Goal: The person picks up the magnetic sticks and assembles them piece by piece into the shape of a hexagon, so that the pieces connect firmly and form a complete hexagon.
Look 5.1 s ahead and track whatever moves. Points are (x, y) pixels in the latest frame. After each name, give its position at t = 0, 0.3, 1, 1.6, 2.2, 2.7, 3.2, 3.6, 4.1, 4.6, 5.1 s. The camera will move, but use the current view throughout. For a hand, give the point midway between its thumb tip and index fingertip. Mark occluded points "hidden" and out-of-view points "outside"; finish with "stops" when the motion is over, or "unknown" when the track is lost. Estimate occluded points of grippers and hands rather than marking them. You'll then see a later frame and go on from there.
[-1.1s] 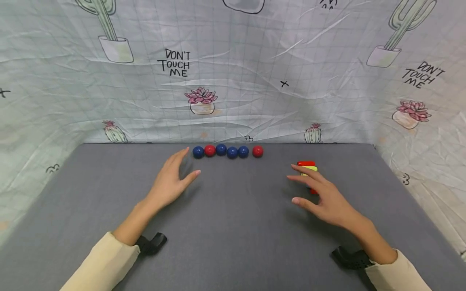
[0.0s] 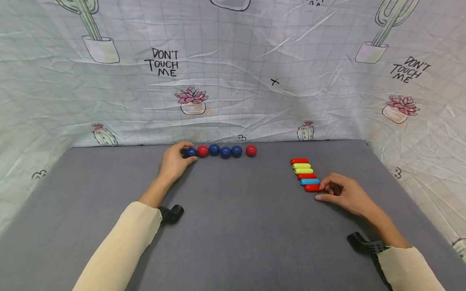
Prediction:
dark blue magnetic ball: (191, 152) (190, 152) (187, 159) (209, 176) (219, 192) (219, 196) (221, 200) (221, 200) (219, 200) (210, 201) (206, 202)
red magnetic stick: (315, 188) (315, 189) (314, 187) (291, 181) (258, 187) (241, 195) (240, 197) (238, 197) (236, 199) (229, 199) (225, 198)
left hand: (193, 151) (191, 151) (188, 157) (211, 177) (220, 193) (220, 196) (224, 200) stops
right hand: (319, 194) (317, 191) (315, 191) (293, 184) (259, 190) (241, 197) (238, 198) (237, 198) (236, 199) (229, 198) (234, 182)

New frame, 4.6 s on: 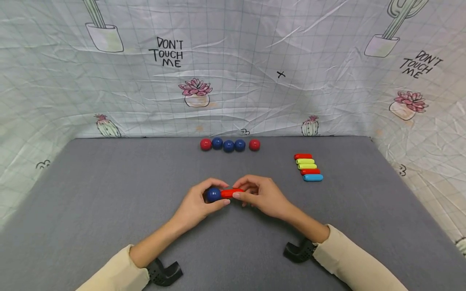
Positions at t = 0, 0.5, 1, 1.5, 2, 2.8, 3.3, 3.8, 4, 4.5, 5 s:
dark blue magnetic ball: (213, 195) (210, 196) (208, 196) (209, 196) (209, 195) (208, 196) (208, 195) (208, 196) (208, 197) (210, 202) (216, 225)
red magnetic stick: (232, 193) (228, 193) (226, 191) (226, 191) (226, 190) (225, 190) (226, 191) (225, 192) (225, 192) (228, 196) (226, 208)
red magnetic ball: (254, 145) (254, 145) (254, 145) (255, 145) (257, 148) (251, 163) (246, 177) (245, 184) (244, 186) (241, 186) (237, 191)
right hand: (233, 193) (238, 177) (253, 148) (252, 143) (253, 147) (251, 163) (246, 176) (244, 181) (243, 183) (241, 184) (237, 187)

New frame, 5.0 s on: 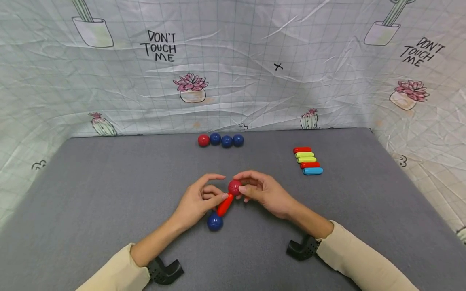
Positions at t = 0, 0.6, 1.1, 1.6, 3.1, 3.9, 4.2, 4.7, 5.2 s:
dark blue magnetic ball: (215, 222) (221, 227) stops
red magnetic ball: (235, 188) (227, 186) (224, 188) stops
light blue magnetic stick: (313, 171) (313, 171) (313, 171) hidden (312, 173) (307, 168) (291, 165) (263, 167) (244, 174)
right hand: (235, 183) (235, 182) (255, 176) (297, 167) (313, 175) (305, 169) (291, 166) (264, 168) (244, 176)

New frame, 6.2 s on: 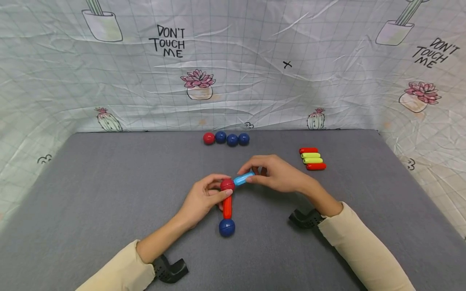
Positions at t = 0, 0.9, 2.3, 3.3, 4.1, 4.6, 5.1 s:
dark blue magnetic ball: (227, 228) (231, 228) (239, 225) (235, 228) (234, 229) (233, 230) (226, 234)
red magnetic stick: (227, 208) (225, 207) (227, 207) (222, 211) (223, 212) (222, 212) (218, 212)
red magnetic ball: (227, 186) (217, 187) (214, 191) (213, 198) (214, 199) (213, 199) (211, 193)
light blue magnetic stick: (244, 178) (230, 175) (227, 176) (221, 179) stops
dark blue magnetic ball: (244, 139) (244, 139) (244, 139) (244, 139) (244, 140) (249, 139) (246, 150)
left hand: (229, 186) (224, 181) stops
right hand: (242, 179) (229, 171) (225, 171) (242, 139) (242, 139) (247, 137) (244, 150)

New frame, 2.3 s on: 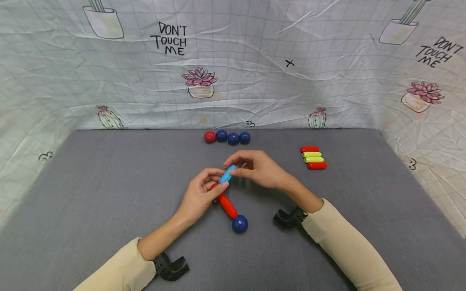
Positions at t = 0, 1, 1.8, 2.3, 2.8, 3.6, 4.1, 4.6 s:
dark blue magnetic ball: (240, 224) (235, 227) (235, 228) (234, 229) (226, 232) (224, 234) (224, 235) (228, 236)
red magnetic stick: (228, 206) (223, 210) (224, 211) (223, 211) (219, 211) stops
dark blue magnetic ball: (245, 138) (245, 138) (245, 138) (250, 138) (247, 149) (242, 169) (239, 172) (236, 171)
right hand: (226, 170) (244, 137) (243, 138) (249, 136) (245, 149) (240, 170) stops

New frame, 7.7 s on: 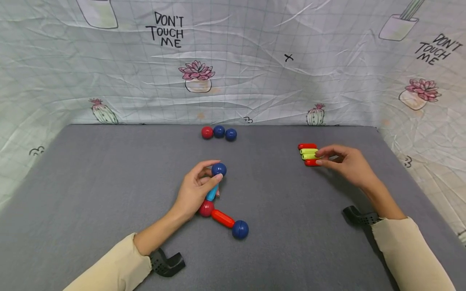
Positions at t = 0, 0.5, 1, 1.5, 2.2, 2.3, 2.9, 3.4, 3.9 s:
red magnetic stick: (315, 162) (315, 162) (315, 165) (304, 164) (269, 162) (265, 162) (243, 165) (236, 167) (228, 166)
right hand: (318, 159) (318, 162) (315, 167) (305, 166) (269, 163) (264, 164) (242, 167) (235, 169) (228, 165)

